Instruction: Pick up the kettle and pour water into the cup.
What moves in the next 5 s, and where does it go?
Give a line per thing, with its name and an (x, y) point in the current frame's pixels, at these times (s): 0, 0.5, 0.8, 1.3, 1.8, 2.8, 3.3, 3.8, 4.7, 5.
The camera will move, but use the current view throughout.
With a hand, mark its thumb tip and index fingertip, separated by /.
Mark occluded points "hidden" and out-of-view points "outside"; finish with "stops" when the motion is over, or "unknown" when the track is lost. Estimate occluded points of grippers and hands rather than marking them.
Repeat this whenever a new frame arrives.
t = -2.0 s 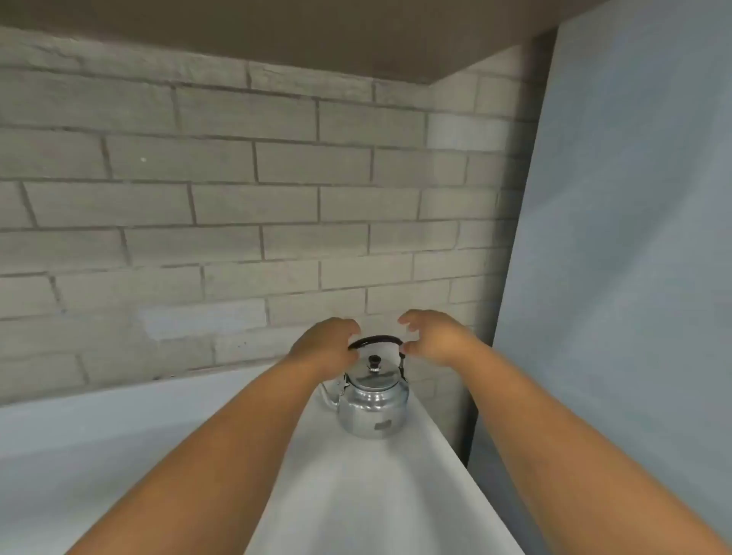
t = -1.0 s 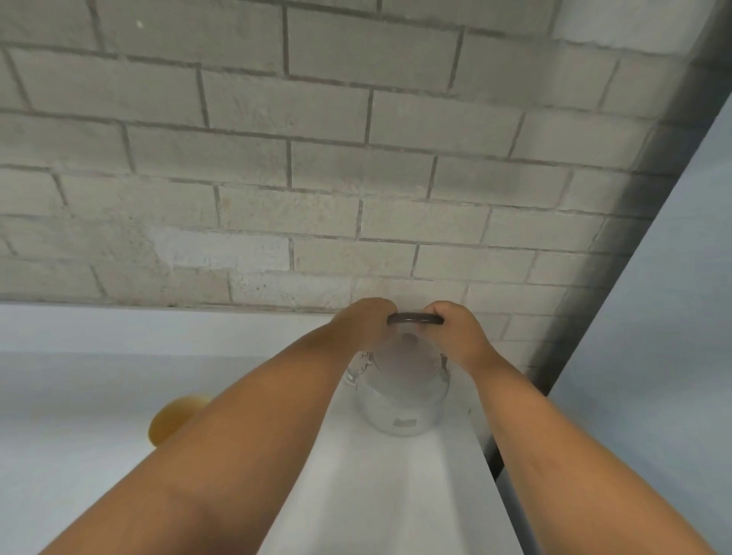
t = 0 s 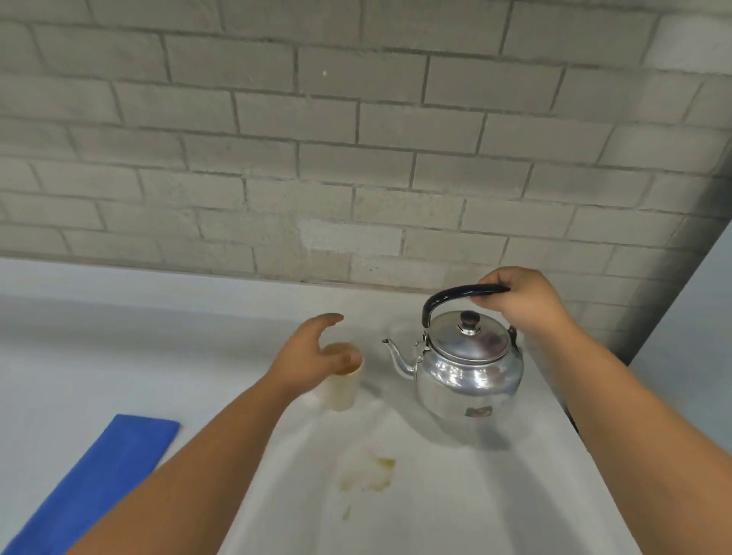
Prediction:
silver kettle with black handle: (469, 372) (425, 383) (422, 384) (412, 378) (417, 376) stops
left hand: (358, 354)/(343, 314) (352, 399)/(321, 337) (349, 385)/(329, 340) stops
right hand: (469, 299)/(476, 293) (418, 306)/(420, 300) (403, 314)/(415, 305) (375, 305)/(398, 301) (375, 304)/(401, 300) (370, 302)/(398, 297) (372, 303)/(399, 297) (369, 303)/(396, 297) (371, 301)/(398, 295) (382, 302)/(407, 298)

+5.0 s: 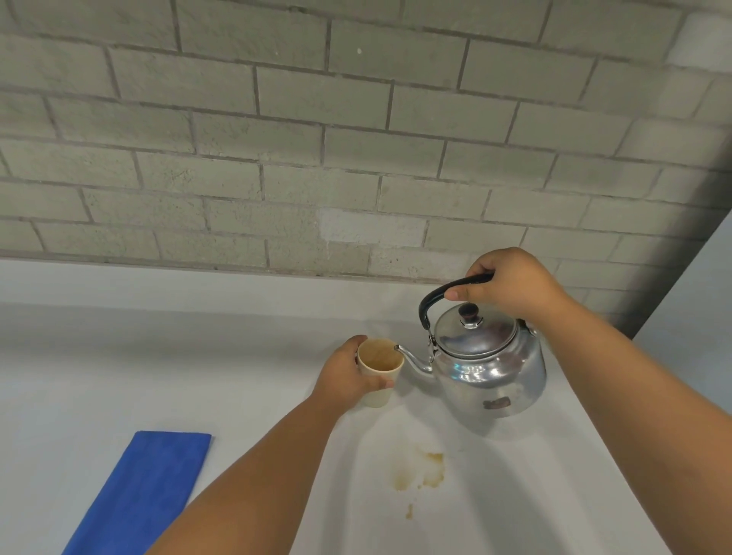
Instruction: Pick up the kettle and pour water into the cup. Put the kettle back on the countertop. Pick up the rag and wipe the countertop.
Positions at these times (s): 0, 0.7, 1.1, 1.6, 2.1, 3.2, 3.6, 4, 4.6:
silver kettle with black handle: (486, 366) (524, 367) (538, 361) (525, 346) (515, 346) (505, 345) stops
blue rag: (140, 493) (140, 493) (140, 493) hidden hidden (137, 509) (150, 500) (325, 487) (443, 490)
left hand: (396, 385)/(366, 338) (504, 293)/(507, 285) (530, 288)/(535, 288) (519, 286)/(518, 291) (508, 292)/(514, 286) (122, 554)/outside (124, 535)/(103, 529) (261, 503)/(267, 479) (301, 466)/(312, 444)
right hand: (444, 295)/(468, 290) (535, 300)/(532, 285) (565, 301)/(552, 294) (559, 291)/(540, 291) (549, 299)/(525, 286) (154, 474)/(161, 419) (155, 461)/(169, 459) (338, 435)/(338, 436) (428, 453)/(444, 423)

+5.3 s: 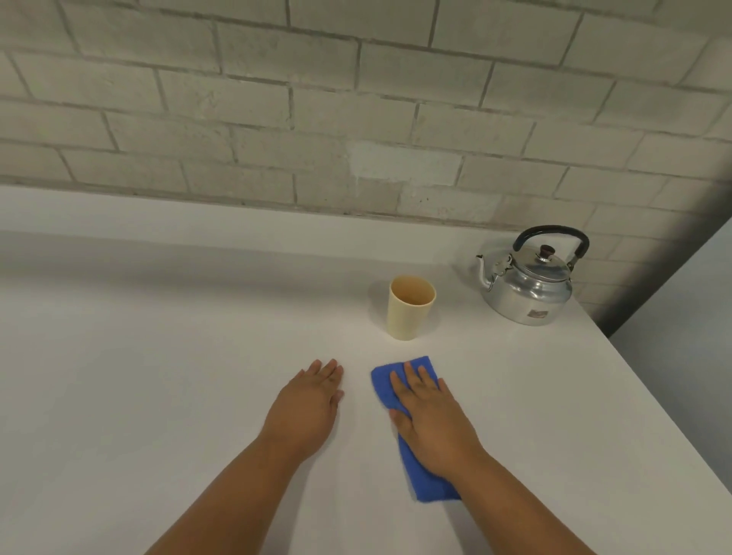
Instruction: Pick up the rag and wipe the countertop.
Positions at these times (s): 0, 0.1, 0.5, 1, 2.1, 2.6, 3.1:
blue rag: (416, 429) (413, 413) (365, 394) (367, 408) (324, 345) (197, 393) (188, 426)
left hand: (336, 384)/(339, 357) (332, 388)/(336, 359) (273, 394)/(265, 360) (256, 393)/(254, 361) (307, 365)/(317, 365) (132, 417)/(153, 422) (142, 461)/(125, 471)
right hand: (393, 404)/(396, 365) (394, 385)/(402, 351) (346, 368)/(357, 337) (349, 384)/(358, 351) (358, 328)/(308, 333) (209, 313)/(202, 305) (176, 359)/(169, 352)

